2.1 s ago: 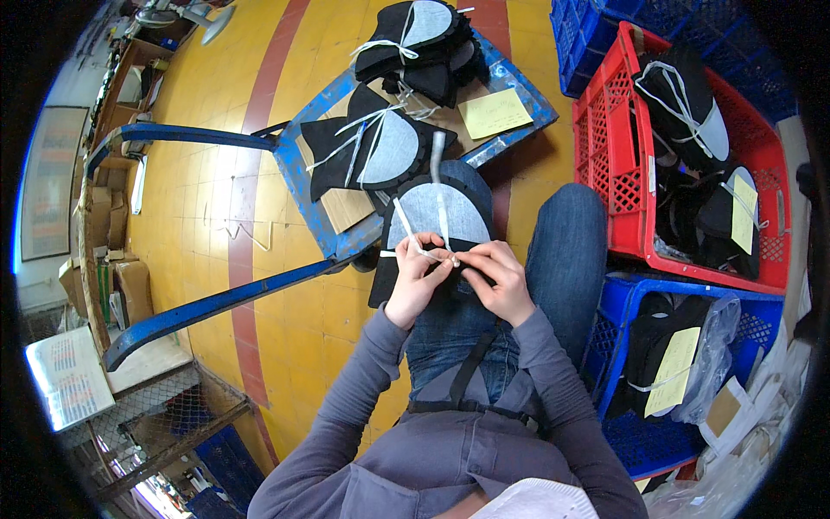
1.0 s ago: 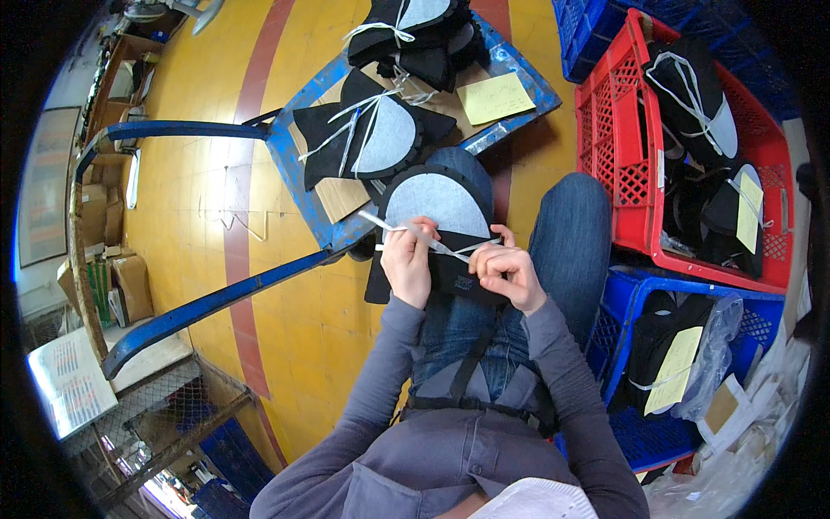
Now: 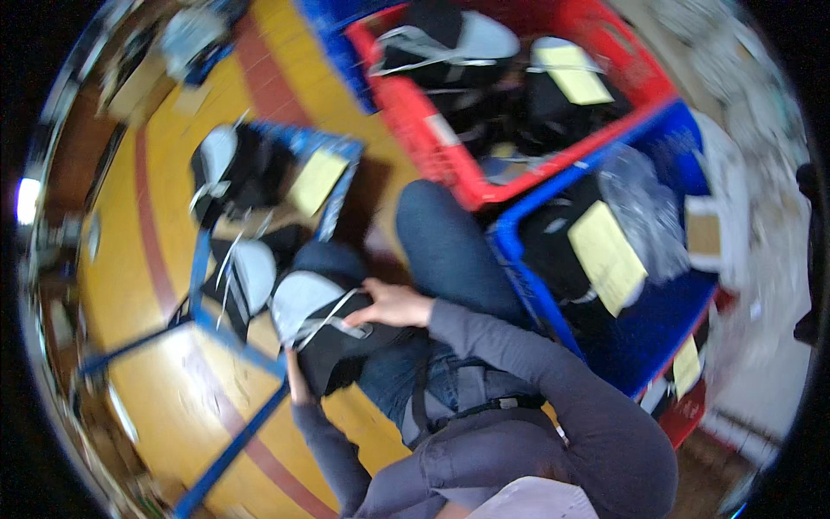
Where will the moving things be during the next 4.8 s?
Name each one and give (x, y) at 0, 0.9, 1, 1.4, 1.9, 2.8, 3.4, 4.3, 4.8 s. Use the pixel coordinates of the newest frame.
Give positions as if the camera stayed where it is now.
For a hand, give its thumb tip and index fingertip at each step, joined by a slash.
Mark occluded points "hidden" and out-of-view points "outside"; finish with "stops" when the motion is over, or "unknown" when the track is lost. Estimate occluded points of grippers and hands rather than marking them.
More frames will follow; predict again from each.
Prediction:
tied bundle of black and grey fabric pieces: (331, 324) (697, 156) (701, 167) (639, 189) hidden hidden hidden hidden (672, 210)
tied bundle of black and grey fabric pieces: (244, 275) (244, 275) (244, 275) (244, 275) (244, 275) (247, 273) (247, 277) (199, 289) (381, 317)
blue and white pen: hidden hidden hidden hidden hidden (228, 294) hidden hidden (332, 310)
left hand: (287, 346)/(307, 336) (293, 264)/(302, 247) (290, 264)/(298, 253) (295, 271)/(302, 266) (320, 275)/(325, 270) (242, 283)/(224, 290) (244, 325)/(258, 311) (207, 303)/(163, 305) (380, 388)/(326, 258)
right hand: (349, 324)/(369, 288) (717, 202)/(706, 184) (717, 208)/(708, 191) (661, 212)/(654, 215) (666, 171)/(692, 174) (668, 152)/(670, 131) (621, 114)/(614, 102) (379, 275)/(326, 180) (424, 380)/(409, 263)

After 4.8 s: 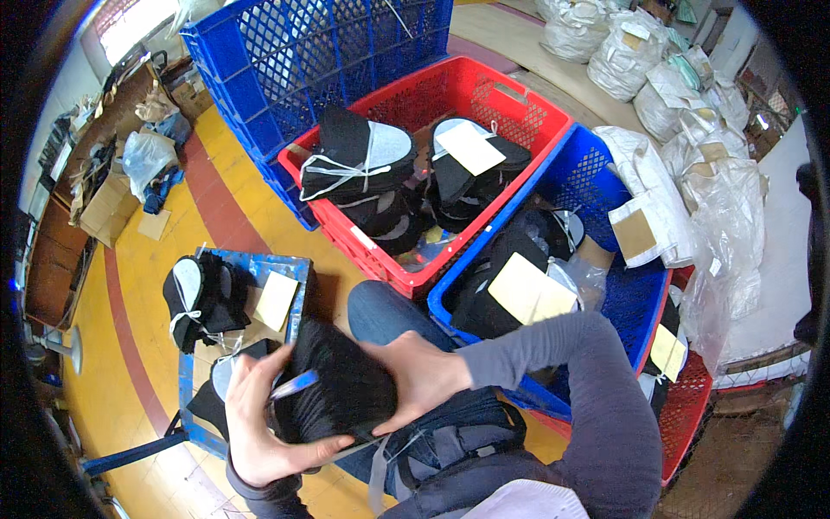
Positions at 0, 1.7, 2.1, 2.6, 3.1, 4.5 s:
tied bundle of black and grey fabric pieces: (331, 387) (584, 216) (560, 210) stops
tied bundle of black and grey fabric pieces: (231, 379) (231, 379) (231, 379) (231, 379) (241, 380) (480, 271)
blue and white pen: (293, 385) (262, 363) (244, 398) (229, 430) (247, 417) (319, 276)
left hand: (342, 440)/(279, 347) (271, 370)/(275, 368) (258, 383)/(268, 382) (234, 417)/(237, 421) (245, 404)/(256, 401) (299, 286)/(339, 247)
right hand: (383, 434)/(349, 346) (592, 217)/(588, 224) (564, 199)/(559, 200) (551, 146)/(541, 141) (473, 159)/(462, 153) (567, 254)/(537, 237)

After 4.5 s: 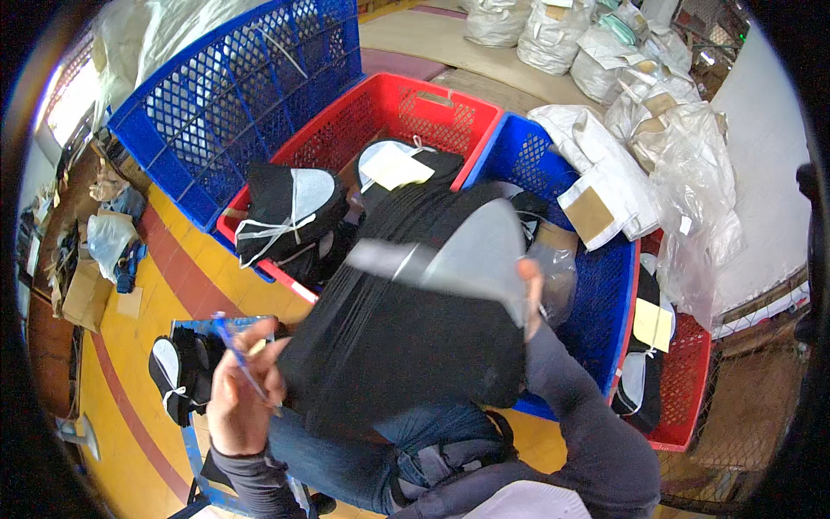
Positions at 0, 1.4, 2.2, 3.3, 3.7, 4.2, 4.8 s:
tied bundle of black and grey fabric pieces: (174, 374) (174, 374) (170, 374) (229, 476) stops
tied bundle of black and grey fabric pieces: (212, 374) (212, 374) (212, 374) (192, 381) (189, 375) (205, 404) (293, 314)
blue and white pen: (244, 361) (265, 428) hidden hidden hidden hidden hidden
left hand: (222, 380)/(261, 324) (238, 416)/(245, 409) (171, 402)/(185, 418) (212, 385)/(221, 380) (202, 389)/(209, 381) (210, 439)/(215, 430) (358, 426)/(300, 378)
right hand: (505, 264)/(473, 251) (463, 200)/(457, 193) (392, 314)/(377, 304) (380, 316)/(388, 302) (376, 314)/(387, 304) (318, 408)/(304, 392) (367, 300)/(331, 306)

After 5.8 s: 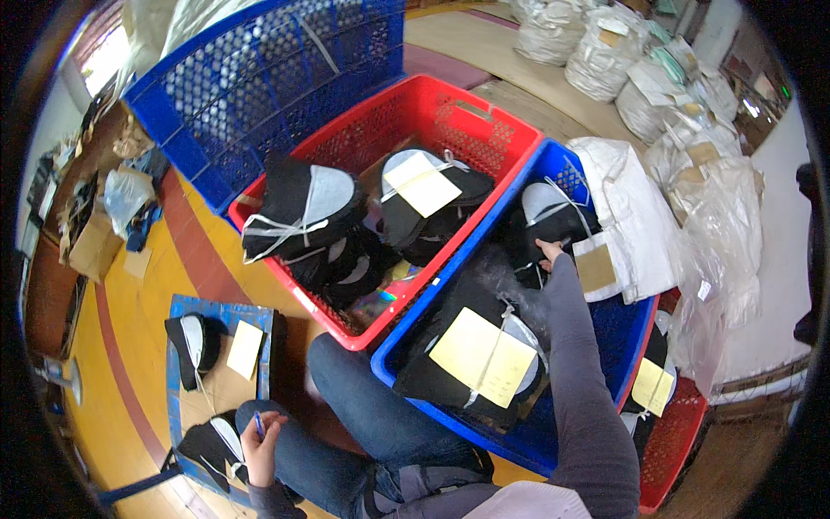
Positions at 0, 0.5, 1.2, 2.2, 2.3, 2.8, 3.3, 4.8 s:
tied bundle of black and grey fabric pieces: (552, 218) (570, 218) (570, 218) (570, 218) (570, 218) (570, 218) (570, 218) hidden
tied bundle of black and grey fabric pieces: (193, 345) (193, 345) (218, 328) (226, 365) (217, 362) (285, 361) (666, 165) (580, 190)
blue and white pen: (259, 426) (230, 410) hidden hidden hidden hidden (275, 355) (254, 408)
left hand: (281, 421)/(282, 413) (235, 399)/(240, 390) (218, 354)/(231, 352) (208, 393)/(220, 383) (201, 397)/(210, 385) (201, 367)/(219, 337) (305, 335)/(313, 333) (272, 401)/(279, 398)
right hand: (546, 238)/(570, 240) (490, 200)/(491, 188) (352, 279)/(355, 261) (324, 293)/(330, 275) (304, 302)/(306, 270) (330, 320)/(323, 296) (691, 222)/(654, 190) (570, 204)/(569, 207)

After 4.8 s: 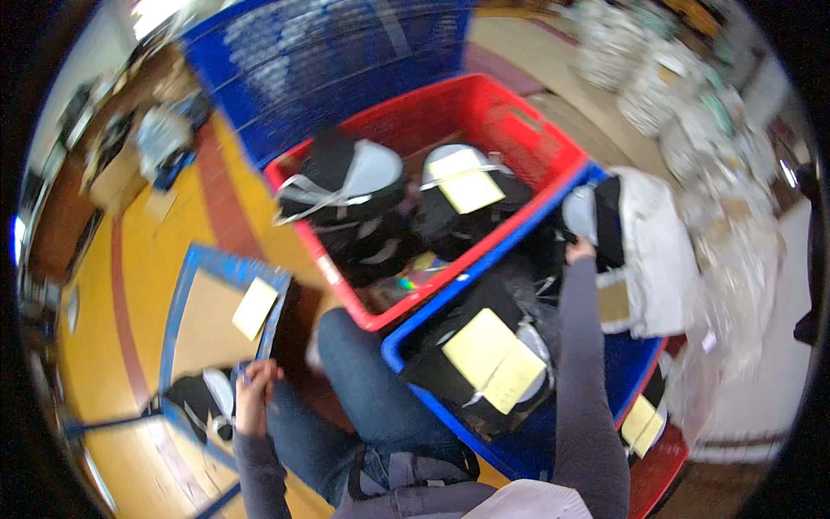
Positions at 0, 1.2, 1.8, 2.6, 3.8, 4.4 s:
tied bundle of black and grey fabric pieces: (207, 400) (225, 390) (208, 402) (274, 404) (265, 413) (265, 415)
yellow paper note: (254, 308) (254, 308) (262, 300) (269, 345) (242, 357) (244, 383)
blue and white pen: (243, 374) hidden hidden (246, 431) (257, 424) (258, 422)
left hand: (263, 370)/(270, 367) (223, 406)/(236, 405) (208, 436)/(211, 428) (254, 422)/(260, 424) (264, 419)/(256, 414) (265, 417)/(256, 411)
right hand: (579, 230)/(578, 232) (324, 225)/(318, 211) (294, 314)/(284, 302) (282, 294)/(272, 305) (262, 375)/(262, 372) (266, 381)/(253, 364)

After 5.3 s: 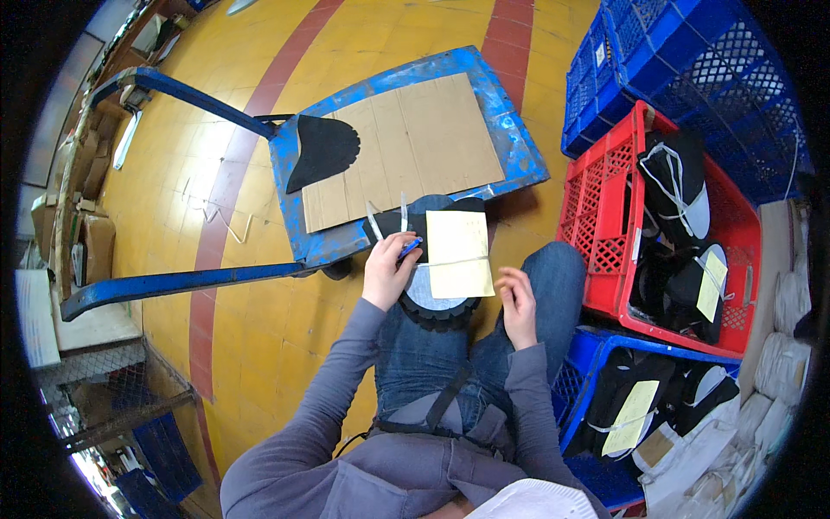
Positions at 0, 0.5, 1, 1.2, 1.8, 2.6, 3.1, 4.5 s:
tied bundle of black and grey fabric pieces: (438, 266) (432, 250) (709, 315) (758, 384) (714, 386) (718, 388) (711, 384) (624, 340)
yellow paper note: (459, 254) (423, 250) (716, 370) (751, 424) (714, 398) (718, 396) (713, 393) (647, 379)
blue and white pen: (407, 249) (494, 273) (642, 315) (623, 284) (270, 84) (232, 139) (309, 170) (389, 196)
left hand: (420, 253)/(416, 241) (384, 236)/(395, 233) (640, 356)/(653, 296) (621, 312)/(630, 287) (282, 82)/(283, 64) (252, 129)/(253, 116) (314, 167)/(319, 160) (392, 204)/(382, 193)
right hand: (505, 285)/(504, 278) (446, 262)/(467, 247) (708, 397)/(714, 369) (739, 436)/(744, 423) (712, 383)/(691, 411) (705, 360)/(720, 360) (702, 411)/(692, 402) (638, 411)/(643, 374)

